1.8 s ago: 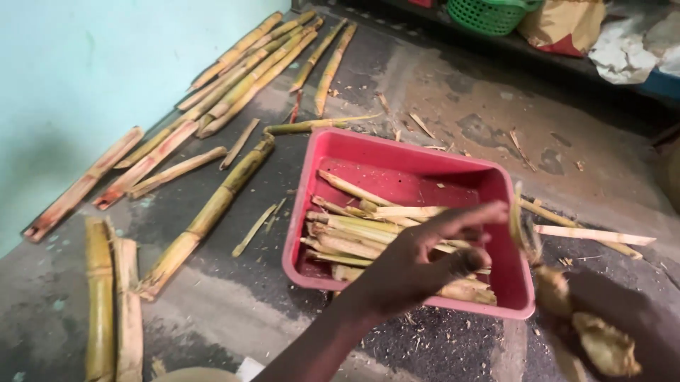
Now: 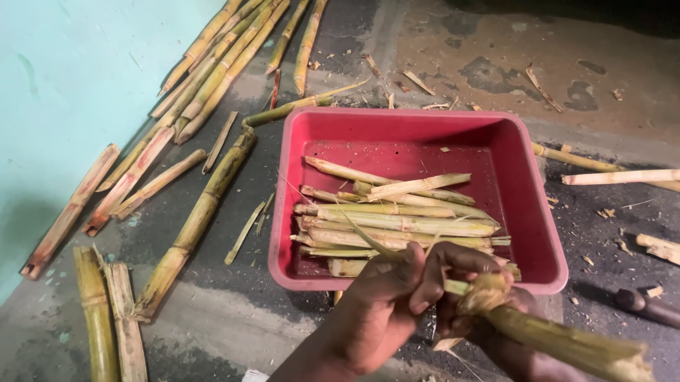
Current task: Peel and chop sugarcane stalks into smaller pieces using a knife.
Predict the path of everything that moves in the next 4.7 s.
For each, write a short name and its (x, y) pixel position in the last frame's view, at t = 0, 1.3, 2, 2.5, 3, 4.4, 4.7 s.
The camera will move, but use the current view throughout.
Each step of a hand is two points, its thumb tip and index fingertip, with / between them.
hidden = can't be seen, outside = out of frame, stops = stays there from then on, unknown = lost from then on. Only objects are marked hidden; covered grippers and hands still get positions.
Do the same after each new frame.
split green sugarcane stalk: (521, 322) (558, 317) (576, 325) (599, 301) (612, 286) (435, 256) (431, 256)
left hand: (404, 238)/(410, 302) (439, 341)/(395, 316) (434, 307)/(447, 323) (427, 292)/(426, 313) (434, 329)/(419, 308) (390, 256)/(389, 250) (388, 272)/(384, 265)
right hand: (463, 361)/(459, 362) outside/(661, 300) outside/(677, 323) unknown

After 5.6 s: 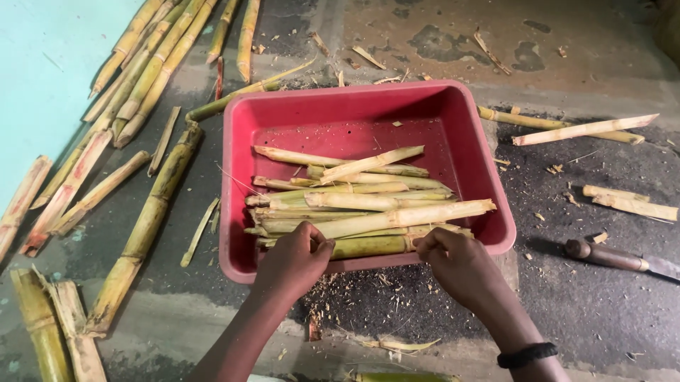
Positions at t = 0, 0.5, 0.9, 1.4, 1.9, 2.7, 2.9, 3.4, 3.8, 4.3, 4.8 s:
left hand: (331, 243)/(317, 247) (328, 235)/(316, 236) (323, 239)/(318, 239) (327, 240)/(323, 241) (328, 242)/(325, 241) (328, 246)/(326, 246) (325, 249)/(325, 246) (324, 246)/(314, 237) (314, 261)/(320, 256) (324, 259)/(330, 258) (331, 249)/(324, 259)
right hand: (430, 249)/(422, 253) (437, 252)/(431, 258) (439, 243)/(435, 244) (425, 254)/(428, 235) (426, 252)/(427, 238) (454, 229)/(434, 224) (444, 239)/(422, 232) (439, 242)/(424, 229) (436, 253)/(426, 242) stops

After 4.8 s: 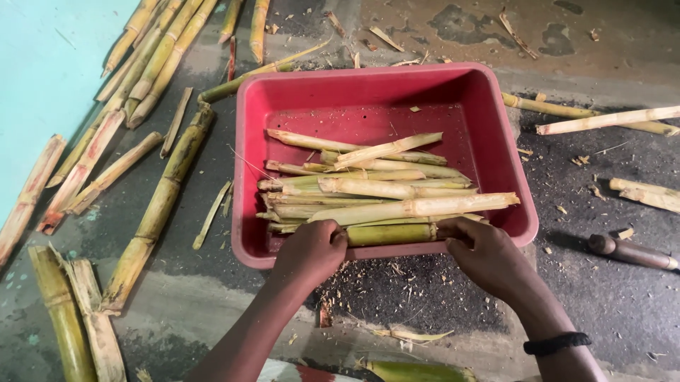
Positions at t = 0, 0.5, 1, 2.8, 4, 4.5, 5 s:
split green sugarcane stalk: (396, 222) (395, 222) (403, 214) (404, 214) (417, 208) stops
short tapered sugarcane strip: (389, 150) (389, 150) (389, 150) (389, 150) (389, 150) (401, 145) (412, 152)
left hand: (342, 235)/(335, 245) (344, 231)/(336, 238) (343, 224)/(333, 230) (345, 219)/(337, 220) (370, 201)/(346, 168) (394, 169)/(377, 147) (396, 176)/(385, 153)
right hand: (444, 239)/(443, 230) (460, 246)/(445, 237) (548, 181)/(528, 181) unknown

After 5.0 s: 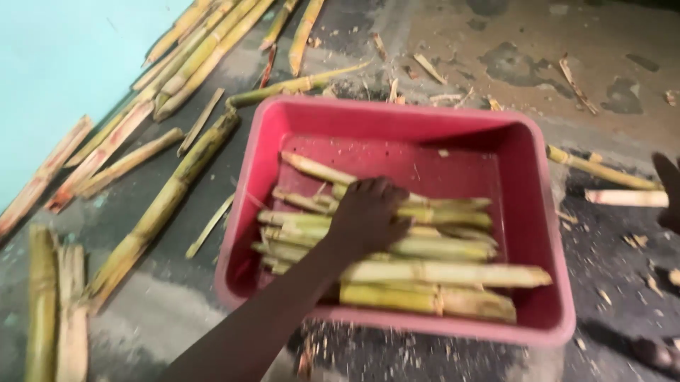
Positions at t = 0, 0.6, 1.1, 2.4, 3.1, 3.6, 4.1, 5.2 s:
long pale sugarcane strip: (632, 197) (677, 183) (632, 178) (539, 221) (412, 224) stops
long yellow sugarcane strip: (608, 172) (608, 172) (607, 169) (564, 203) (377, 211) stops
pair of short pale sugarcane pieces: outside outside outside outside outside outside outside (412, 246)
left hand: (409, 223)/(402, 196) (415, 227)/(408, 190) (418, 217)/(406, 185) (330, 164)/(334, 153) (283, 182)/(296, 176) (381, 272)/(373, 226) (377, 280)/(371, 220) (352, 235)/(366, 218)
right hand: (660, 216)/(643, 160) outside (636, 196)/(638, 178) (421, 203)/(416, 185) (361, 233)/(365, 168) outside outside (456, 252)/(453, 243)

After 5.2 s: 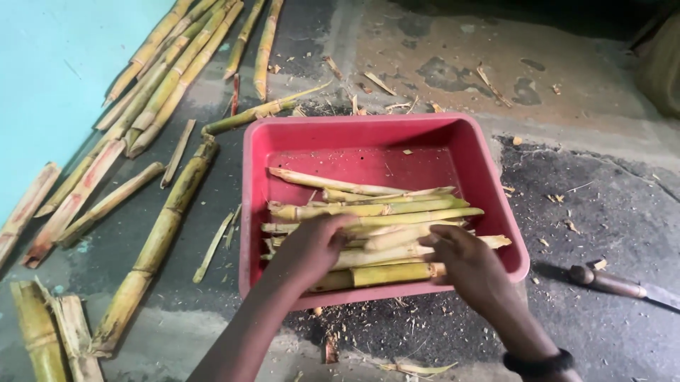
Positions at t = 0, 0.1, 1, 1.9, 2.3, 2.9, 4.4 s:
red plastic tub: (377, 210) (377, 210) (370, 215) (649, 193) outside hidden hidden
long knife with wooden handle: (643, 292) (643, 292) (643, 292) (643, 292) (643, 292) (602, 242) (441, 209)
thick yellow sugarcane stalk: (157, 244) (157, 244) (157, 244) (157, 244) (157, 244) (157, 244) (280, 207)
pair of short pale sugarcane pieces: (398, 235) (393, 234) (357, 233) hidden hidden hidden hidden
left hand: (346, 234)/(356, 219) (342, 210)/(326, 188) (262, 218)/(257, 205) (591, 202)/(574, 196) (545, 264)/(545, 278) (245, 262)/(239, 255) (295, 220)/(297, 191)
right hand: (434, 233)/(430, 229) (464, 226)/(474, 217) (482, 233)/(474, 220) outside (639, 331)/(652, 286) (575, 263)/(593, 231) (452, 241)/(437, 236)

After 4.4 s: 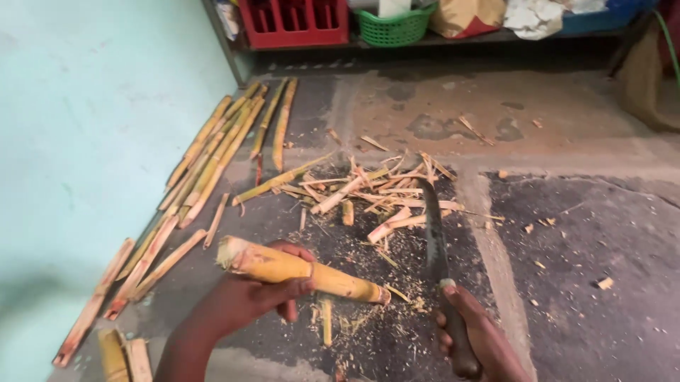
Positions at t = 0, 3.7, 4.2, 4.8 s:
long knife with wooden handle: (439, 265) (383, 305) (385, 306) (378, 283)
thick yellow sugarcane stalk: (303, 274) (317, 240) stops
left hand: (310, 282)/(313, 261) (293, 189)/(291, 197) (297, 195)/(296, 198) (299, 193)/(297, 197)
right hand: (453, 294)/(443, 291) (392, 351)/(373, 373) (367, 353)/(372, 365) (362, 351)/(365, 357)

